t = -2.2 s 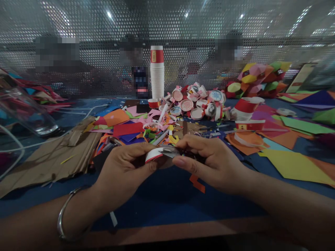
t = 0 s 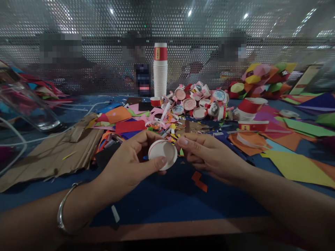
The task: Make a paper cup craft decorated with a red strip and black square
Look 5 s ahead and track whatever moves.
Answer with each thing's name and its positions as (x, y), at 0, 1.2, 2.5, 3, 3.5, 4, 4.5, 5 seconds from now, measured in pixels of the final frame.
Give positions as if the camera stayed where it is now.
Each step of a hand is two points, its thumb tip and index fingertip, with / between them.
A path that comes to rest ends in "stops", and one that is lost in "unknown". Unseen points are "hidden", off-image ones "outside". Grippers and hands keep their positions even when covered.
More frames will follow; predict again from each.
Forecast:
white paper cup bottom: (163, 155) (166, 159) hidden (162, 175) stops
small metal scissors: (175, 137) (178, 139) (184, 126) (192, 124) (190, 123) (185, 123) (183, 122) (187, 119)
red paper sheet: (130, 126) (130, 126) (130, 126) (130, 126) (130, 126) (134, 126) (141, 114) (159, 114)
left hand: (173, 164)/(166, 145) (173, 151)/(173, 143) (174, 180)/(189, 177) unknown
right hand: (175, 138)/(181, 153) (171, 151)/(170, 150) (179, 132)/(183, 132) (183, 128)/(188, 130) (182, 128)/(187, 131) (180, 129)/(185, 132) (180, 129)/(183, 134) (185, 123)/(186, 130)

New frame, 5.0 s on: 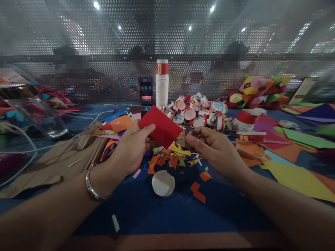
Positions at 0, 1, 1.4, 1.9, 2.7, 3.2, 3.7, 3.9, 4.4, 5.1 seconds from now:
small metal scissors: (186, 131) (187, 140) (188, 140) hidden hidden hidden hidden hidden hidden hidden
red paper sheet: (161, 126) (163, 136) (163, 136) (163, 135) (162, 136) (163, 140) (163, 142) (163, 142) (175, 155) (185, 169)
left hand: (157, 125)/(158, 123) (155, 137)/(160, 132) (155, 136)/(153, 134) (156, 135)/(154, 134) (174, 143)/(166, 132) (176, 147)/(170, 146) (179, 149)/(173, 155) (184, 152)/(173, 159) (198, 164)/(182, 167) (206, 181)/(190, 171)
right hand: (185, 135)/(186, 141) (178, 143)/(173, 147) (179, 145)/(174, 149) (179, 143)/(181, 152) (180, 144)/(190, 158) (180, 144)/(186, 158) (177, 144)/(181, 156) (178, 144)/(184, 157) (177, 145)/(183, 161) (176, 147)/(181, 160)

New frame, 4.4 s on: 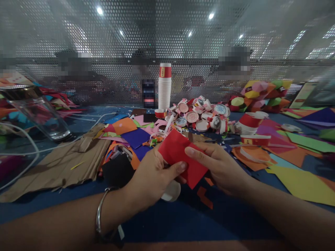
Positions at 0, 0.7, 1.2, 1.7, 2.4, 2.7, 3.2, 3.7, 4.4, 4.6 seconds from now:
small metal scissors: hidden hidden hidden (193, 137) (214, 115) (215, 114) (218, 118) (195, 136) (186, 143) (186, 145)
red paper sheet: (183, 158) (194, 172) (187, 176) (153, 135) hidden hidden hidden (144, 136) stops
red paper strip: hidden hidden (192, 143) (191, 125) (191, 125) (195, 121) (194, 123) (184, 158) (181, 168) (181, 169)
left hand: (207, 167)/(190, 170) (217, 185)/(198, 175) (206, 183)/(195, 182) (161, 138)/(157, 128) (174, 129)/(174, 129) (195, 125)/(192, 121) (189, 127)/(188, 128) (187, 163)/(186, 167) (183, 149)/(186, 164) (184, 149)/(186, 168)
right hand: (184, 148)/(190, 164) (184, 150)/(187, 163) (185, 149)/(187, 161) (195, 135)/(198, 148) (209, 117)/(214, 123) (211, 117)/(216, 122) (210, 117)/(218, 125) (188, 140)/(193, 147) (186, 142)/(193, 158) (186, 144)/(195, 160)

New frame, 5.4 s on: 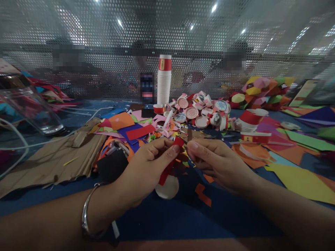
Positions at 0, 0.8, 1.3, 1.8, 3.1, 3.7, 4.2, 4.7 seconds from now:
small metal scissors: (185, 144) (185, 143) (184, 144) (182, 147) (185, 141) (186, 137) (185, 141) (187, 145)
red paper strip: (171, 160) (176, 145) (176, 146) (174, 152) (167, 154) (181, 149) (177, 143) (177, 147)
left hand: (183, 145)/(183, 153) (181, 147)/(176, 157) (177, 146)/(172, 160) (175, 148)/(166, 164) (179, 145)/(180, 146) (181, 150)/(179, 154) (171, 143)/(169, 151) (175, 145)/(169, 157)
right hand: (187, 142)/(198, 160) (186, 143)/(203, 160) (186, 144)/(203, 162) (183, 147)/(205, 162) (189, 137)/(195, 154) (185, 143)/(189, 153) (184, 148)/(197, 162) (184, 148)/(198, 164)

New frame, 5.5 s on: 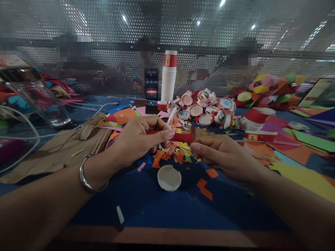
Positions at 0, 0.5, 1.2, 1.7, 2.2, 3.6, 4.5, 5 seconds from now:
small metal scissors: (192, 142) (191, 143) (186, 147) (184, 148) (190, 135) (189, 136) (192, 138) (190, 137)
red paper strip: (175, 137) (173, 136) (158, 136) (167, 129) (165, 132) (176, 149) (175, 135) (170, 131)
left hand: (177, 134)/(169, 138) (178, 132)/(170, 137) (175, 139)/(173, 143) (171, 129)/(165, 133) (171, 135)/(167, 135) (186, 149)/(180, 142) (178, 128)/(176, 135) (173, 130)/(176, 134)
right hand: (189, 143)/(203, 160) (188, 144)/(207, 159) (183, 152)/(199, 167) (183, 152)/(200, 165) (189, 141)/(203, 153) (185, 140)/(192, 151) (182, 146)/(184, 150) (186, 140)/(188, 152)

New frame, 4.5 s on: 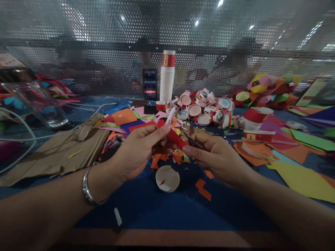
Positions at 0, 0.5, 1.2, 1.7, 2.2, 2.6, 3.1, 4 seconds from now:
red paper strip: (173, 135) (168, 132) (167, 131) (167, 132) (167, 132) (169, 135) (171, 138) (173, 136)
left hand: (176, 128)/(174, 136) (172, 131)/(174, 134) (172, 130)/(175, 133) (174, 132)/(176, 135) (176, 132)/(178, 137) (180, 138)/(178, 141) (183, 142)/(181, 147) (181, 138)/(176, 140)
right hand: (180, 146)/(182, 150) (184, 141)/(187, 153) (183, 142)/(188, 156) (184, 142)/(194, 159) (185, 142)/(201, 160) stops

